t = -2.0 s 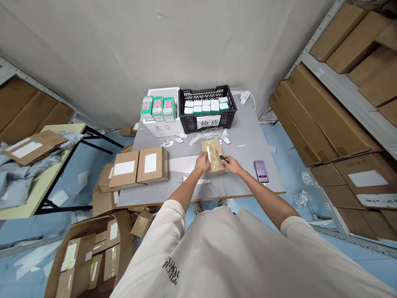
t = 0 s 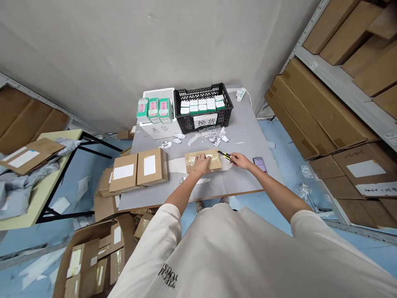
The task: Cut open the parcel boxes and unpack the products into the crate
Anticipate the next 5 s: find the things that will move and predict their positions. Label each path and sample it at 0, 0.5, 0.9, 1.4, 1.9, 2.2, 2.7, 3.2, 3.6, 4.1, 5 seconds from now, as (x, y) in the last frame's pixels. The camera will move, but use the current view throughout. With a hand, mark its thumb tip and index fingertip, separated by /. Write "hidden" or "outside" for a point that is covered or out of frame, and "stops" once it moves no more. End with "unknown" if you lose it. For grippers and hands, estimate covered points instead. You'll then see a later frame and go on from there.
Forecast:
black and yellow utility knife: (228, 156) (223, 153) (228, 156) (236, 163) (233, 160) (228, 160) (228, 159) (241, 148) (239, 160) (248, 164) (245, 166)
left hand: (211, 172)/(210, 161) (211, 171)/(211, 161) (211, 171)/(210, 160) (212, 168)/(209, 157) (207, 159)/(207, 151) (207, 158)/(207, 151) (207, 157)/(206, 151) (207, 158)/(207, 151) (207, 161)/(206, 152) (201, 166)/(201, 159) (192, 168)/(183, 158)
right hand: (229, 157)/(228, 160) (226, 155)/(226, 155) (229, 158)/(231, 159) (234, 163)/(235, 164) (232, 162)/(229, 160) (230, 163)/(227, 159) (230, 161)/(227, 157) (241, 153)/(240, 147) (240, 165)/(241, 161) (249, 169)/(250, 167) (219, 157)/(218, 152)

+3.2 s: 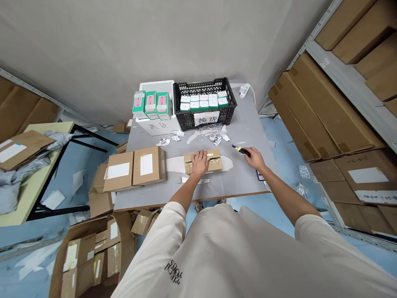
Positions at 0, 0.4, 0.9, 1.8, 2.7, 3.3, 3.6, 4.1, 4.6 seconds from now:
black and yellow utility knife: (243, 151) (240, 162) (249, 167) stops
left hand: (208, 160)/(207, 152) (207, 163)/(206, 154) (201, 169)/(200, 160) (192, 171)/(182, 159) (190, 173)/(187, 169) (193, 180)/(197, 171) (192, 181)/(191, 167) (193, 178)/(189, 157) (192, 178)/(189, 155)
right hand: (243, 156)/(242, 149) (241, 167)/(242, 163) (250, 171)/(250, 169) (220, 160)/(219, 154) (212, 153)/(212, 149) (208, 167)/(212, 150) (210, 166)/(212, 149) (211, 163)/(213, 149) (226, 164)/(226, 155)

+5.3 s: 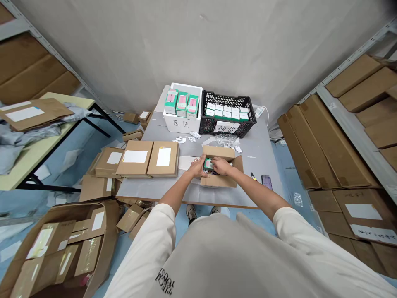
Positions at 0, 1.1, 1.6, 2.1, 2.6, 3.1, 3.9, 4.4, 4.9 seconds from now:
taped brown cardboard parcel box: (220, 167) (217, 169) (219, 169) (216, 167) (217, 166) (218, 166) (219, 162) (218, 162) (212, 152)
green and white product carton: (211, 165) (211, 165) (235, 148) (259, 157) (252, 168) stops
left hand: (208, 178)/(207, 155) (208, 178)/(205, 154) (209, 177)/(207, 154) (210, 176)/(209, 166) (211, 177)/(210, 168) (209, 169)/(200, 157) (205, 171)/(202, 158) (208, 175)/(212, 170) (199, 163)/(205, 160)
right hand: (215, 166)/(211, 164) (217, 171)/(215, 161) (240, 153)/(246, 143) (261, 159)/(269, 156) (254, 173)/(261, 166) (240, 175)/(237, 168) (237, 176)/(235, 171) (231, 177)/(231, 170) (225, 167)/(225, 160)

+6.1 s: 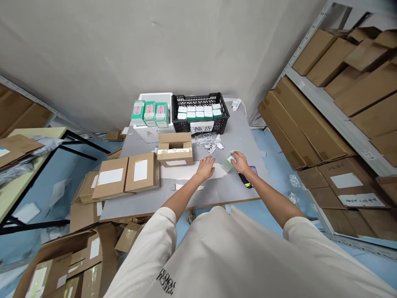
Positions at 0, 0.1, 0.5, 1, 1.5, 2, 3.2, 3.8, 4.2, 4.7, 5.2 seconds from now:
green and white product carton: (230, 163) (230, 163) (230, 165) (218, 172) (214, 174) (223, 164) (218, 170) (219, 169) (219, 169) stops
left hand: (213, 168)/(215, 160) (222, 168)/(222, 160) (234, 168)/(229, 155) (208, 181)/(209, 167) (222, 175)/(223, 163) (224, 168)/(219, 154) (217, 176)/(213, 160) (219, 173)/(219, 165) (219, 173)/(221, 166) (216, 175)/(213, 172) (217, 176)/(214, 165)
right hand: (232, 160)/(231, 155) (237, 160)/(236, 156) (238, 164)/(232, 159) (233, 175)/(229, 171) (235, 175)/(231, 172) (231, 164)/(231, 159) (223, 165)/(220, 164) (221, 164)/(220, 158) (226, 166)/(221, 162) (224, 168)/(219, 169) (218, 171)/(219, 167)

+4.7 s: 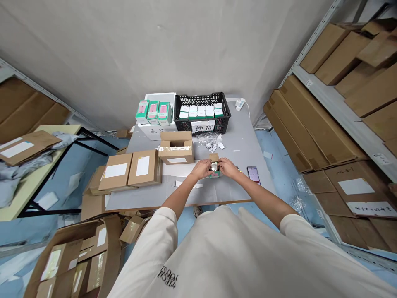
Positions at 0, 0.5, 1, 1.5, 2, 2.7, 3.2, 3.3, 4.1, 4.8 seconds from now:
pale green bottle with silver cap: (215, 166) (214, 166) (213, 167) (216, 163) (217, 151) (218, 148) stops
left hand: (213, 174)/(210, 170) (214, 174)/(212, 164) (214, 176)/(212, 157) (214, 174)/(213, 156) (220, 160)/(215, 153) (218, 151)/(214, 144) (217, 151)/(215, 145) (221, 155)/(215, 145) (213, 152)/(212, 145) (214, 150)/(214, 147)
right hand: (221, 167)/(216, 168) (215, 170)/(216, 166) (215, 171)/(213, 165) (218, 161)/(218, 156) (220, 146)/(224, 137) (220, 151)/(220, 147) (221, 152)/(221, 146) (222, 151)/(222, 147) (220, 153)/(221, 148) (222, 151)/(223, 145)

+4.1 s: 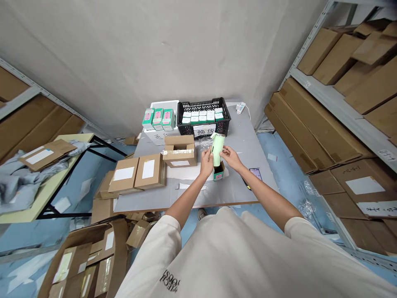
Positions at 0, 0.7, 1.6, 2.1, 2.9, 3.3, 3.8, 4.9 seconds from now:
pale green bottle with silver cap: (218, 149) (217, 148) (216, 149) (221, 152) (223, 150) (219, 156) (218, 166) hidden
left hand: (213, 152)/(212, 147) (214, 151)/(214, 148) (220, 157)/(214, 147) (224, 163)/(220, 150) (214, 168)/(212, 164) (209, 170)/(209, 165) (209, 170)/(209, 165) (211, 170)/(214, 164)
right hand: (220, 153)/(221, 149) (221, 151)/(222, 146) (222, 148)/(225, 137) (223, 151)/(223, 137) (224, 148)/(228, 136) (220, 154)/(223, 142) (219, 171)/(217, 160) (227, 169)/(223, 161)

